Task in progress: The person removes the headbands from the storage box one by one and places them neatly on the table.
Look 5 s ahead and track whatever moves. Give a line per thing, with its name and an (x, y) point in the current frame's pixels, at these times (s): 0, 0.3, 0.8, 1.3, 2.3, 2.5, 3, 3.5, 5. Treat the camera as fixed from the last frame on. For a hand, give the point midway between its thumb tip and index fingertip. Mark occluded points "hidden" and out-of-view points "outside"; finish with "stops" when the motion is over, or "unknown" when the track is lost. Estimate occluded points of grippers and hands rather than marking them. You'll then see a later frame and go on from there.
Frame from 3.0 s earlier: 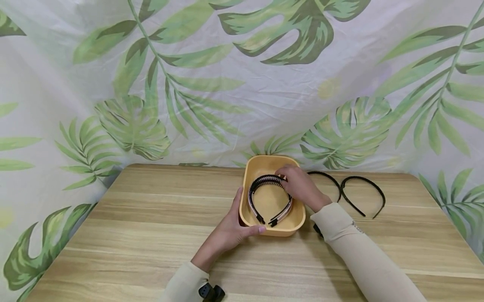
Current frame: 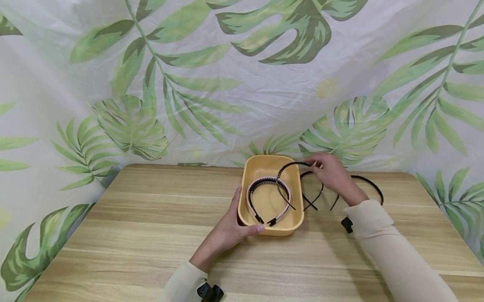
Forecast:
black headband with patterned side decoration: (300, 184) (309, 183) (323, 184) (341, 186) (371, 193) (376, 194) (386, 197) (399, 198) (413, 203)
right hand: (298, 165) (306, 164) (320, 163) (334, 167) (364, 172) (368, 174) (379, 176) (392, 177) (406, 183)

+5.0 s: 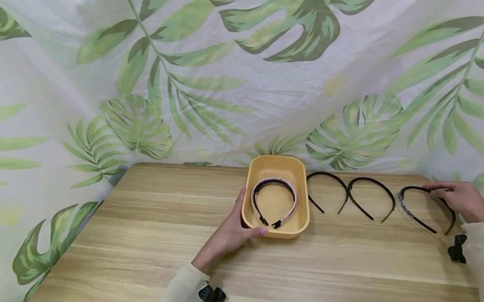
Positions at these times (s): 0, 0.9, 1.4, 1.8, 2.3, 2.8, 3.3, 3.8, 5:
right hand: (420, 186) (418, 186) (418, 185) (417, 184) (413, 182) (389, 182) (368, 183) (334, 185) (287, 184)

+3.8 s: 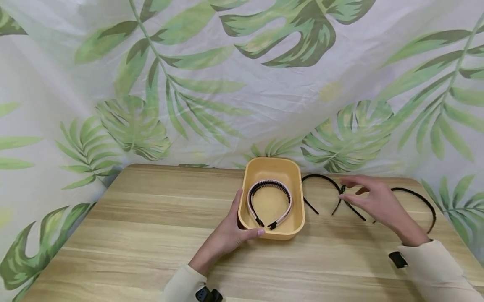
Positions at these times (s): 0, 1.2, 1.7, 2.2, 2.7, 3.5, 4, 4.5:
right hand: (329, 187) (283, 185) (273, 182) (267, 181) (267, 183) (266, 183) (267, 180) (267, 178)

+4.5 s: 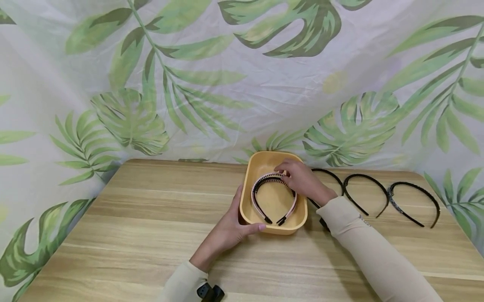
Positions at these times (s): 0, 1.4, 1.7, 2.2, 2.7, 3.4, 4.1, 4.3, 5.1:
pale pink headband with black tips: (274, 197) (292, 192) (301, 194) (320, 202) (328, 209) (336, 218) (337, 225) (336, 228) (333, 238)
right hand: (268, 174) (288, 169) (297, 171) (314, 178) (322, 184) (327, 192) (329, 199) (328, 202) (324, 210)

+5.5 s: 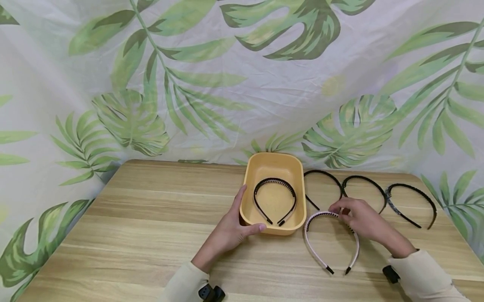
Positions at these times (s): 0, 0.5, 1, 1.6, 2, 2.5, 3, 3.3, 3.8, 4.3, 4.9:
right hand: (322, 214) (322, 216) (322, 216) (323, 212) (325, 206) (319, 198) (311, 191) (307, 187) (294, 183) (282, 179) (274, 177)

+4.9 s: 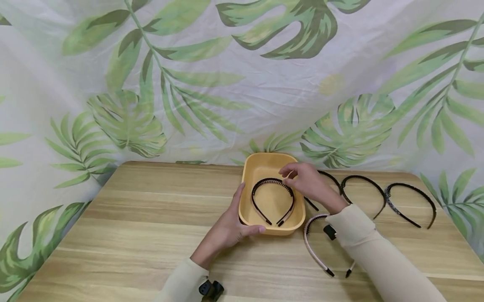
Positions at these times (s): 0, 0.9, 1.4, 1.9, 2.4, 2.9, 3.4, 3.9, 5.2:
right hand: (272, 177) (265, 175) (264, 175) (263, 178) (263, 179) (264, 179) (263, 178) (262, 175) (270, 172)

